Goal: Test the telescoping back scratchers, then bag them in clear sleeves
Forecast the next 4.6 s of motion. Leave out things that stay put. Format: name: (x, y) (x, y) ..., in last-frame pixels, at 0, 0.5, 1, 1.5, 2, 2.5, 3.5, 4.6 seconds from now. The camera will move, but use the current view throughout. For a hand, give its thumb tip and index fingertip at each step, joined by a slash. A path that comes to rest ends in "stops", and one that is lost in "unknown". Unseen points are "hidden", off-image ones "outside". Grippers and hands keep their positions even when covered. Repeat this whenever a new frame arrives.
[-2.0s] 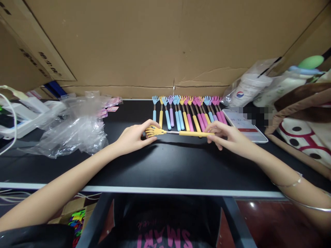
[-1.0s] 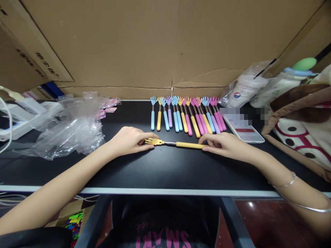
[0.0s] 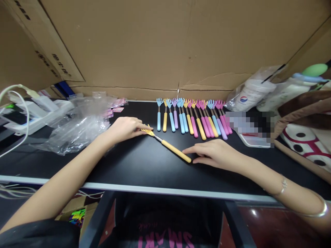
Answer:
yellow back scratcher: (165, 144) (158, 140) (148, 123) (151, 114) (153, 114) (153, 114) (154, 112) (145, 113)
bunch of colorful back scratchers: (193, 118) (193, 118) (193, 118) (193, 118) (193, 118) (192, 117) (191, 118) (174, 119)
pink back scratcher: (226, 118) (226, 118) (226, 118) (226, 118) (226, 118) (225, 117) (224, 117) (208, 117)
left hand: (148, 131)/(151, 129) (144, 127)/(149, 124) (142, 125)/(146, 121) (142, 124)/(146, 121) (143, 123)/(146, 122) (146, 124)/(148, 119) (175, 126)/(176, 115) (163, 126)/(161, 116)
right hand: (193, 160)/(184, 154) (171, 166)/(162, 156) (151, 140)/(147, 134) (149, 128)/(149, 124) (149, 127)/(149, 121) (201, 115)/(199, 106) (198, 121)/(199, 113) (180, 119)/(181, 113)

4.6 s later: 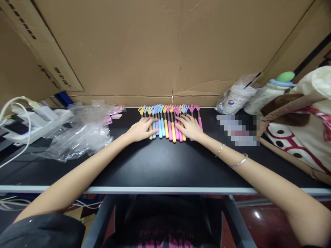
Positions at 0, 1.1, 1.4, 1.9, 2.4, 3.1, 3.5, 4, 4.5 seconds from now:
yellow back scratcher: (142, 118) (137, 118) (131, 118) (124, 116) (123, 122) stops
bunch of colorful back scratchers: (170, 123) (161, 123) (152, 122) (145, 122) stops
pink back scratcher: (200, 119) (181, 119) (177, 119) (170, 119) stops
left hand: (159, 129)/(157, 120) (155, 128)/(152, 118) (149, 127)/(145, 117) (143, 126)/(138, 116) (154, 126)/(153, 116) (166, 141)/(172, 138) (166, 137)/(172, 137) (169, 144)/(175, 145) (168, 144)/(175, 146)

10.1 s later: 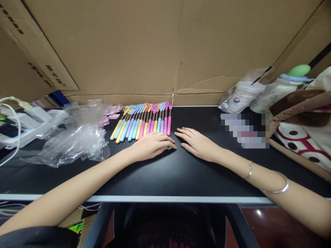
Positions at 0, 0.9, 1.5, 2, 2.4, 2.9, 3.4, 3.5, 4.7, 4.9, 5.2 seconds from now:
clear plastic sleeve: hidden hidden hidden hidden hidden hidden hidden hidden (96, 128) (97, 122) (99, 110)
left hand: (168, 147)/(175, 148) (168, 147)/(175, 149) (167, 148)/(175, 148) (167, 147)/(175, 148) (167, 148)/(175, 148) (167, 148)/(175, 148) (167, 148)/(175, 148) (168, 147)/(175, 148) (103, 115)/(86, 112) unknown

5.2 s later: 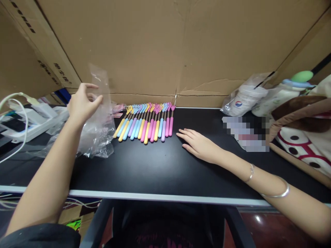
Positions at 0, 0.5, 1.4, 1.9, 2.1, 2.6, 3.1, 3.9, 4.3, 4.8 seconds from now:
clear plastic sleeve: (103, 109) (159, 128) (176, 129) (176, 138) (175, 139) (177, 135) (172, 132) (172, 130) stops
left hand: (105, 97)/(97, 89) (157, 108)/(162, 104) (159, 111)/(161, 106) (169, 133)/(173, 122) (170, 141)/(174, 131) (169, 135)/(167, 132) (168, 136)/(168, 128) (169, 140)/(173, 123) (170, 138)/(173, 122) (170, 135)/(171, 124)
right hand: (183, 145)/(176, 135) (183, 144)/(176, 135) (192, 140)/(184, 134) (196, 142)/(191, 136) (194, 139)/(188, 134) (202, 133)/(203, 133) (201, 124)/(200, 122) (203, 119)/(205, 115) (208, 114)/(202, 110) (200, 122)/(200, 108)

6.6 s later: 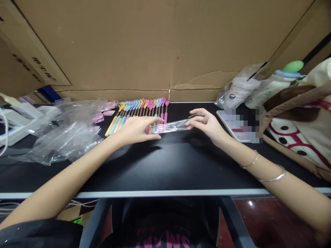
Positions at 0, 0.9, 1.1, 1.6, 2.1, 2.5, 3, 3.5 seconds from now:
pink back scratcher: (166, 116) (166, 116) (166, 116) (171, 115) (179, 114) (185, 112) (198, 110) (201, 112)
clear plastic sleeve: (162, 128) (157, 116) (156, 116) (153, 124) (155, 124) (154, 124) (155, 127) (155, 130)
left hand: (161, 137)/(162, 122) (157, 121)/(157, 115) (156, 119)/(156, 114) (159, 125)/(159, 120) (160, 126)/(160, 120) (158, 126)/(160, 118) (160, 133)/(162, 120) (158, 134)/(160, 124)
right hand: (189, 121)/(191, 114) (186, 123)/(182, 118) (175, 128)/(167, 122) (174, 126)/(173, 124) (183, 120)/(183, 117) (186, 118)/(188, 114) (203, 112)/(199, 111) (202, 116)/(201, 117)

